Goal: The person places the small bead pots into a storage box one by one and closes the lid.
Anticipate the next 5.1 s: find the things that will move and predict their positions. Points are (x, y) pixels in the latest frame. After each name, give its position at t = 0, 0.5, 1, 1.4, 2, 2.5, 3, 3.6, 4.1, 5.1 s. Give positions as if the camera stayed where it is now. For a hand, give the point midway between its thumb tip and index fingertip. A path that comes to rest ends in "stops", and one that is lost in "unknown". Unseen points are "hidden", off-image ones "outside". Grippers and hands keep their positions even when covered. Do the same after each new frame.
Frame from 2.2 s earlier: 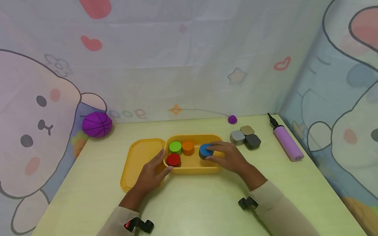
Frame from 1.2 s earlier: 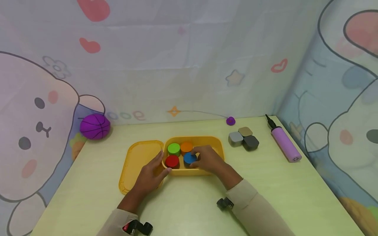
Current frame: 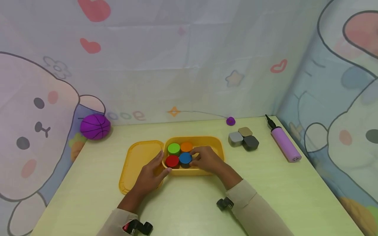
right hand: (188, 158) (190, 156) (202, 147) (214, 144) (232, 143) (243, 142) stops

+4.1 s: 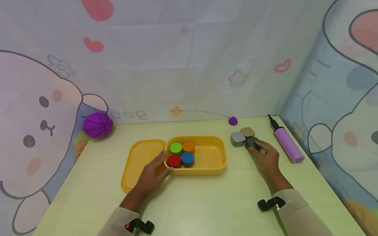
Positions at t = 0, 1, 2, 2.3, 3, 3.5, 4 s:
square dark gray bead pot: (252, 144) (249, 139) (231, 137) (223, 137) (208, 141) (203, 146) (202, 148)
right hand: (248, 142) (246, 141) (232, 139) (223, 139) (209, 143) (204, 147) (203, 147)

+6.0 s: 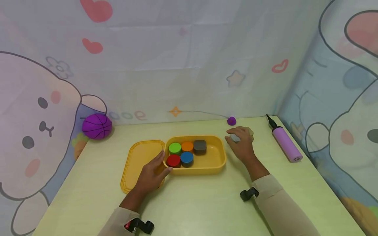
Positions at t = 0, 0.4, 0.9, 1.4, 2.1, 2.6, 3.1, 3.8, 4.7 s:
square light gray bead pot: (235, 138) (235, 138) (236, 138) (236, 137) (236, 138) (233, 137) (230, 133) (213, 143) (205, 157)
right hand: (222, 134) (229, 135) (231, 136) (232, 138) (232, 139) (231, 137) (229, 135) (214, 144) (207, 155)

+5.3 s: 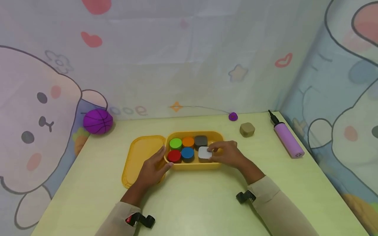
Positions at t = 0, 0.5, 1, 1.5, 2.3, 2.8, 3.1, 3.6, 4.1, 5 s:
square tan bead pot: (247, 129) (247, 129) (247, 129) (247, 129) (247, 129) (247, 129) (247, 129) (247, 129) (246, 130) (231, 129)
right hand: (206, 153) (206, 152) (205, 152) (206, 149) (232, 129) (240, 130) (241, 129) (238, 130) (239, 130) (230, 129)

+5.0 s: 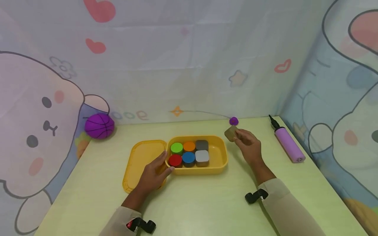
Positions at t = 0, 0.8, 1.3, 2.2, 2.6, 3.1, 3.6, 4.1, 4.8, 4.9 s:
square tan bead pot: (232, 134) (218, 144) (217, 150) stops
left hand: (170, 157) (170, 157) (170, 157) (170, 157) (170, 157) (156, 154) (141, 155) (139, 158) stops
right hand: (231, 133) (218, 144) (215, 149) (215, 149) (215, 148) (214, 145) (200, 154) (188, 162) (174, 181) (172, 183)

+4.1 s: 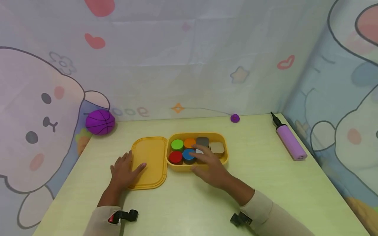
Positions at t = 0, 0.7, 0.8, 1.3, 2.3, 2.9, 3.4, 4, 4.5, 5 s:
yellow storage box lid: (147, 162) (147, 162) (147, 162) (147, 162) (144, 159) (149, 148) (165, 144) (175, 140) (187, 135) (196, 128)
left hand: (140, 155) (138, 154) (138, 154) (139, 155) (133, 150) (135, 145) (153, 148) (163, 147) (156, 131) (161, 126)
right hand: (188, 159) (174, 178) (172, 179) (168, 181) (159, 181) (165, 171) (186, 154) (195, 144) (211, 139) (225, 131)

